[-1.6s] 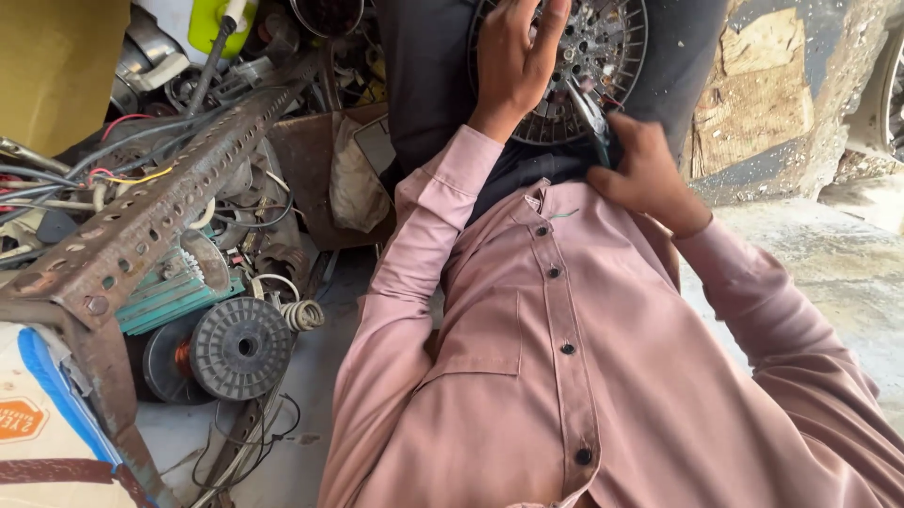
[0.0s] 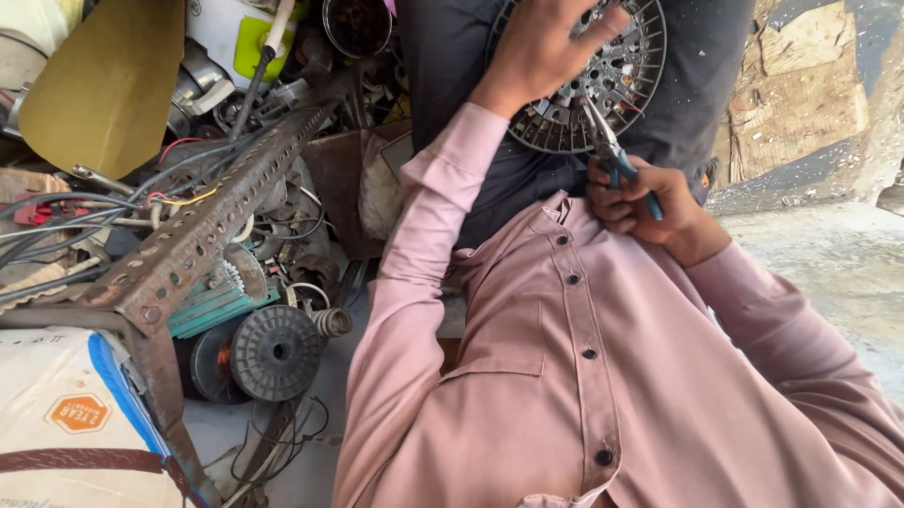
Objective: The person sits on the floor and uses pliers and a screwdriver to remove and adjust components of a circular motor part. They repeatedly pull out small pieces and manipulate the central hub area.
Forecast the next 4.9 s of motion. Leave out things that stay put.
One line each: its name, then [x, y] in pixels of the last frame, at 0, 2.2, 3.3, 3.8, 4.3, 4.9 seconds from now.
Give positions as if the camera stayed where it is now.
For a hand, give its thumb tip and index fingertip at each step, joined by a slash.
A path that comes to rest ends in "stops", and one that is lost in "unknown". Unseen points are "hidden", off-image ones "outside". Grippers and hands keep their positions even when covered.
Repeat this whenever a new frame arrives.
blue-handled needle-nose pliers: [613, 152] [618, 147] [581, 152] [614, 158] [603, 152] [632, 140]
round black slotted motor part: [576, 63] [595, 62] [575, 60] [575, 60] [596, 65] [598, 65]
left hand: [620, 21]/[602, 4] [616, 10]/[589, 23] [395, 6]/[407, 25] unknown
right hand: [635, 196]/[614, 180] [628, 193]/[617, 178] [603, 207]/[584, 183] [636, 202]/[616, 186] [597, 192]/[596, 175] [632, 183]/[619, 165]

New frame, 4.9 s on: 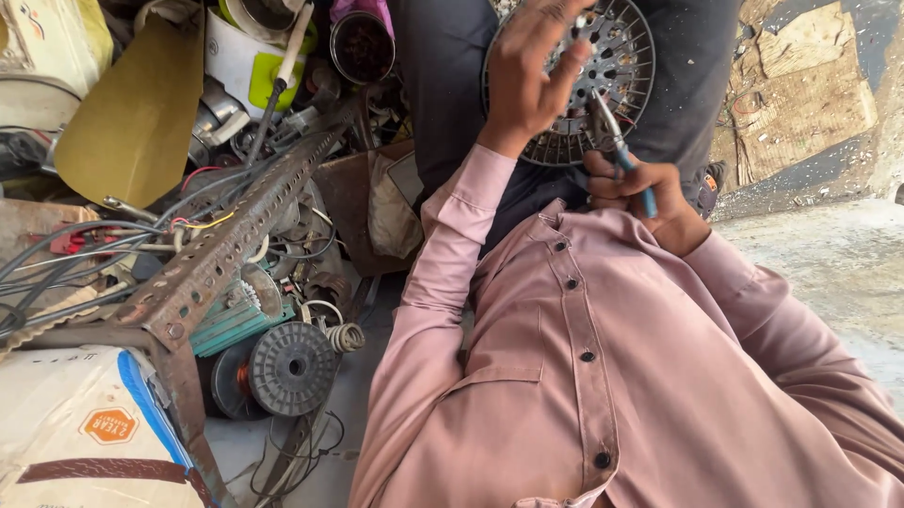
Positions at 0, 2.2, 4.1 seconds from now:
blue-handled needle-nose pliers: [620, 147] [609, 160] [590, 147]
left hand: [581, 47]/outside [591, 38]/[582, 31] unknown
right hand: [623, 188]/[610, 172] [619, 196]/[606, 186] [582, 181]/[584, 169]

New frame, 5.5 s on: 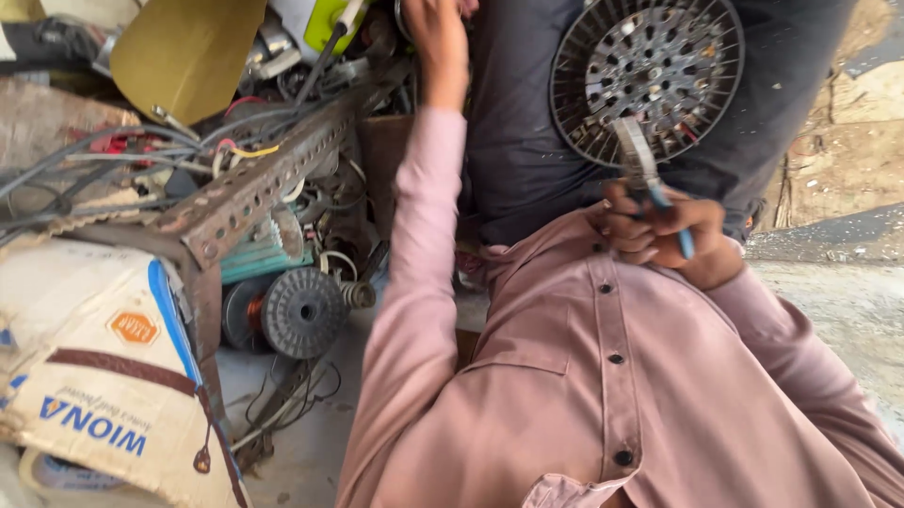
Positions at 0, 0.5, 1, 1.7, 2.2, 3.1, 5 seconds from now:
blue-handled needle-nose pliers: [650, 181] [675, 181] [646, 164] [649, 144] [697, 160] [714, 160] [738, 150]
right hand: [670, 227]/[641, 208] [692, 222]/[669, 207] [636, 201]/[635, 187] [637, 191]/[631, 168] [686, 200]/[676, 179] [691, 196]/[692, 173] [717, 187]/[724, 171]

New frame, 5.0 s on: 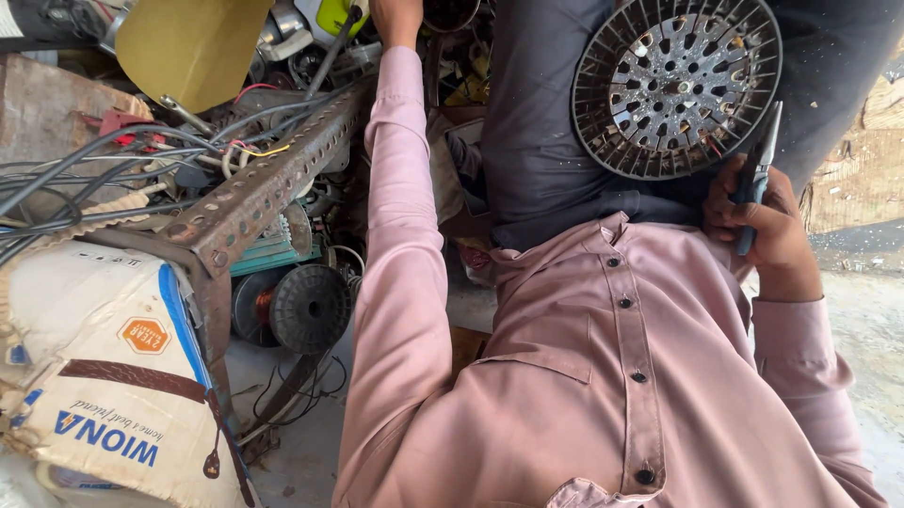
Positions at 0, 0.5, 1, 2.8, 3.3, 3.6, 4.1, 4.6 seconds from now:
blue-handled needle-nose pliers: [759, 172] hidden hidden hidden [664, 174] [663, 184] [665, 178] [689, 180]
round black slotted motor part: [678, 85] [655, 125] [727, 102] [667, 96] [690, 104] [682, 104] [680, 101] [669, 116]

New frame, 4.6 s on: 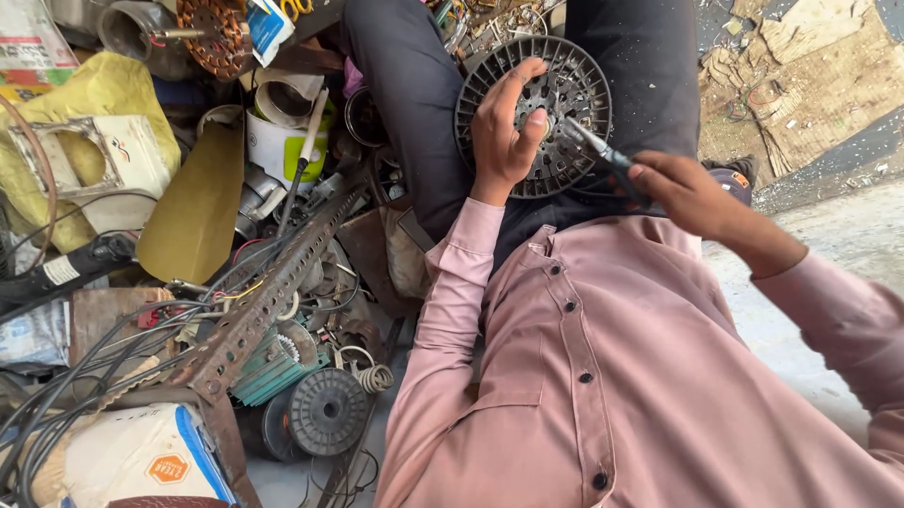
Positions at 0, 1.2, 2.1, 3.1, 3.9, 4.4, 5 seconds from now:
blue-handled needle-nose pliers: [610, 154] [613, 134] [606, 126] [676, 166] [582, 138] [585, 147] [591, 148]
left hand: [537, 108]/[535, 58] [539, 108]/[535, 59] [537, 127]/[530, 53] [529, 115]/[523, 58] [541, 134]/[516, 58] [547, 132]/[503, 82] [543, 118]/[505, 83]
right hand: [630, 166]/[618, 182] [622, 155]/[642, 154] [643, 162]/[647, 135] [705, 218]/[682, 178] [610, 178]/[620, 151] [606, 184]/[609, 157] [620, 175]/[586, 161]

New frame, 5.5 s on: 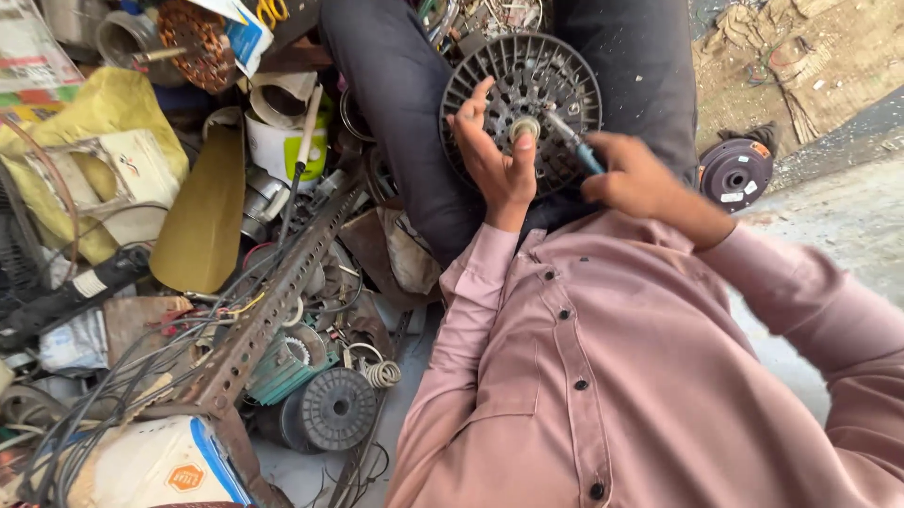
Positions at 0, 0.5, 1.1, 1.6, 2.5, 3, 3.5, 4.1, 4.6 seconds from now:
blue-handled needle-nose pliers: [582, 150] [605, 159] [593, 152] [591, 140] [581, 150] [576, 108] [590, 111] [595, 141] [608, 133]
round black slotted motor part: [521, 113] [510, 118] [522, 137] [527, 136] [535, 134] [526, 128] [526, 139] [532, 105] [514, 106]
left hand: [526, 139]/[485, 99] [525, 144]/[485, 87] [536, 149]/[498, 91] [537, 150]/[500, 90] [561, 109]/[555, 98] [531, 126]/[534, 39] [537, 124]/[521, 47] [512, 114]/[524, 51] [529, 127]/[540, 104]
right hand: [589, 193]/[581, 167] [618, 207]/[603, 183] [602, 196]/[616, 164] [617, 187]/[624, 151] [594, 202]/[611, 158] [613, 157]/[621, 125] [627, 143]/[638, 113] [613, 189]/[593, 171] [641, 161]/[607, 156]

